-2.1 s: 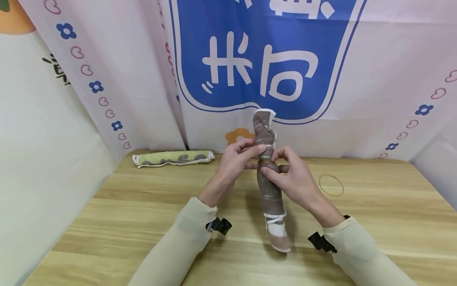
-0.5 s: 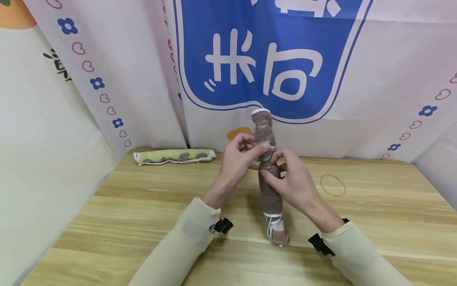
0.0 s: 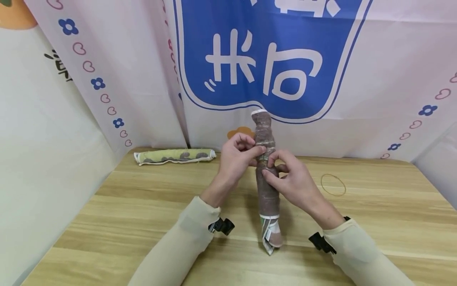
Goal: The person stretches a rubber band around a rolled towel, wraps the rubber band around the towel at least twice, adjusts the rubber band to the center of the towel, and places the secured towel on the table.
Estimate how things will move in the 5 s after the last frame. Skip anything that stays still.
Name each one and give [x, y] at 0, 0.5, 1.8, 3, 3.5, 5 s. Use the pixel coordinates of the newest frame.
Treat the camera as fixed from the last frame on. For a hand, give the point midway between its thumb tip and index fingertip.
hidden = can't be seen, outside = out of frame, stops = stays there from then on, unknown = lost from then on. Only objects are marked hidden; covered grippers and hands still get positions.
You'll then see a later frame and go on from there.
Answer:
brown rolled towel: [267, 180] [266, 181] [265, 175] [286, 155] [299, 152] [332, 153]
left hand: [252, 146] [254, 148] [249, 141] [229, 143] [222, 145] [194, 147]
right hand: [260, 169] [262, 170] [260, 160] [283, 155] [296, 152] [327, 153]

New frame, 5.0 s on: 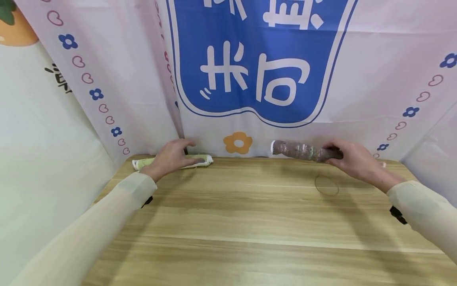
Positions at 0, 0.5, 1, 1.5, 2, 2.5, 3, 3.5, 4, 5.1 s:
brown rolled towel: [323, 154] [330, 155] [333, 159] [340, 161] [339, 164] [340, 164] [341, 164] [340, 164] [350, 165] [350, 165]
yellow-green rolled towel: [191, 160] [191, 160] [190, 160] [191, 160] [191, 160] [191, 160] [192, 160] [193, 160] [194, 160] [181, 161]
left hand: [191, 153] [188, 156] [190, 161] [191, 162] [190, 162] [190, 162] [192, 162] [194, 161] [193, 160] [199, 157]
right hand: [318, 155] [327, 155] [333, 158] [336, 161] [336, 162] [335, 163] [333, 165] [333, 160] [331, 163] [325, 180]

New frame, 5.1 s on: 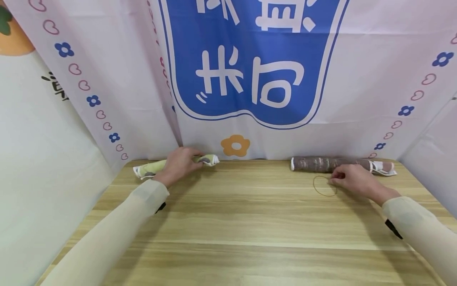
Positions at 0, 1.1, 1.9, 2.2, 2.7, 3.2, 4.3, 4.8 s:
yellow-green rolled towel: [179, 164] [186, 169] [197, 176] [202, 180] [206, 188] [211, 189] [233, 192] [233, 193]
thin yellow rubber band: [325, 186] [322, 183] [312, 167] [303, 168] [292, 174] [288, 176] [267, 181] [265, 183]
left hand: [197, 160] [210, 165] [222, 171] [225, 174] [229, 183] [234, 183] [251, 187] [256, 184]
right hand: [323, 181] [320, 174] [309, 158] [304, 157] [294, 160] [286, 165] [264, 176] [259, 181]

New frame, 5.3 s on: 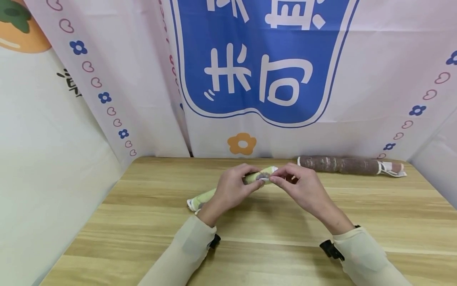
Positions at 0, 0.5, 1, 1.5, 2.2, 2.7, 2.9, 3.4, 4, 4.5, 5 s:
yellow-green rolled towel: [234, 188] [235, 185] [245, 179] [241, 174] [243, 174] [242, 172] [241, 174] [242, 174] [241, 173] [237, 174] [237, 171]
thin yellow rubber band: [268, 179] [265, 176] [265, 176] [270, 170] [266, 175] [267, 175] [266, 176] [269, 176] [267, 174] [259, 181] [259, 171]
left hand: [256, 177] [252, 172] [257, 172] [251, 168] [254, 170] [251, 167] [251, 168] [252, 168] [250, 167] [245, 165] [244, 163]
right hand: [265, 179] [263, 184] [262, 184] [268, 177] [262, 187] [259, 191] [253, 194] [258, 175] [262, 173] [246, 183] [256, 179]

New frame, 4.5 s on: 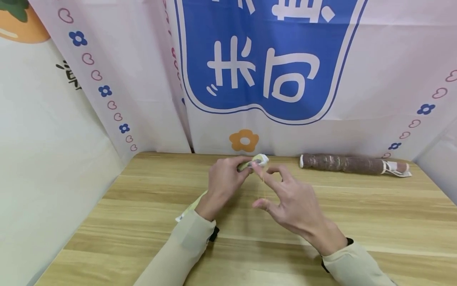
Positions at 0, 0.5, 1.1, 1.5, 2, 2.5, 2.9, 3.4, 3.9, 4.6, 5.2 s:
yellow-green rolled towel: [239, 172] [239, 169] [247, 175] [247, 175] [248, 176] [249, 173] [244, 175] [236, 182] [238, 183] [240, 183] [254, 175]
thin yellow rubber band: [262, 180] [262, 169] [268, 168] [268, 168] [269, 168] [274, 172] [271, 175] [277, 180] [278, 183] [274, 187] [273, 183]
left hand: [248, 163] [246, 160] [253, 161] [254, 162] [256, 163] [258, 166] [257, 171] [258, 181] [266, 179] [260, 175] [263, 168]
right hand: [249, 181] [259, 177] [267, 171] [267, 171] [267, 169] [266, 168] [266, 170] [264, 179] [266, 181] [267, 181] [262, 179]

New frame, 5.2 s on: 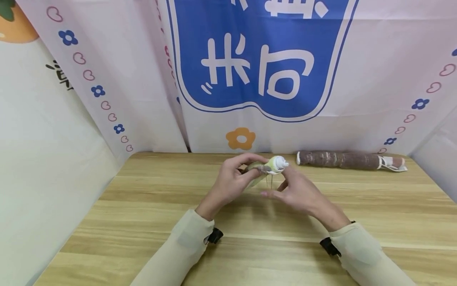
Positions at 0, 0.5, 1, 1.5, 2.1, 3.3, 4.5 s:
yellow-green rolled towel: [250, 173] [246, 179] [246, 177] [244, 178] [244, 180] [240, 181] [248, 176]
thin yellow rubber band: [269, 181] [267, 167] [272, 166] [271, 171] [267, 174] [260, 174] [270, 169]
left hand: [259, 166] [253, 158] [253, 159] [250, 158] [251, 160] [246, 157] [254, 160]
right hand: [258, 177] [266, 172] [278, 181] [266, 189] [263, 194] [255, 176] [264, 163]

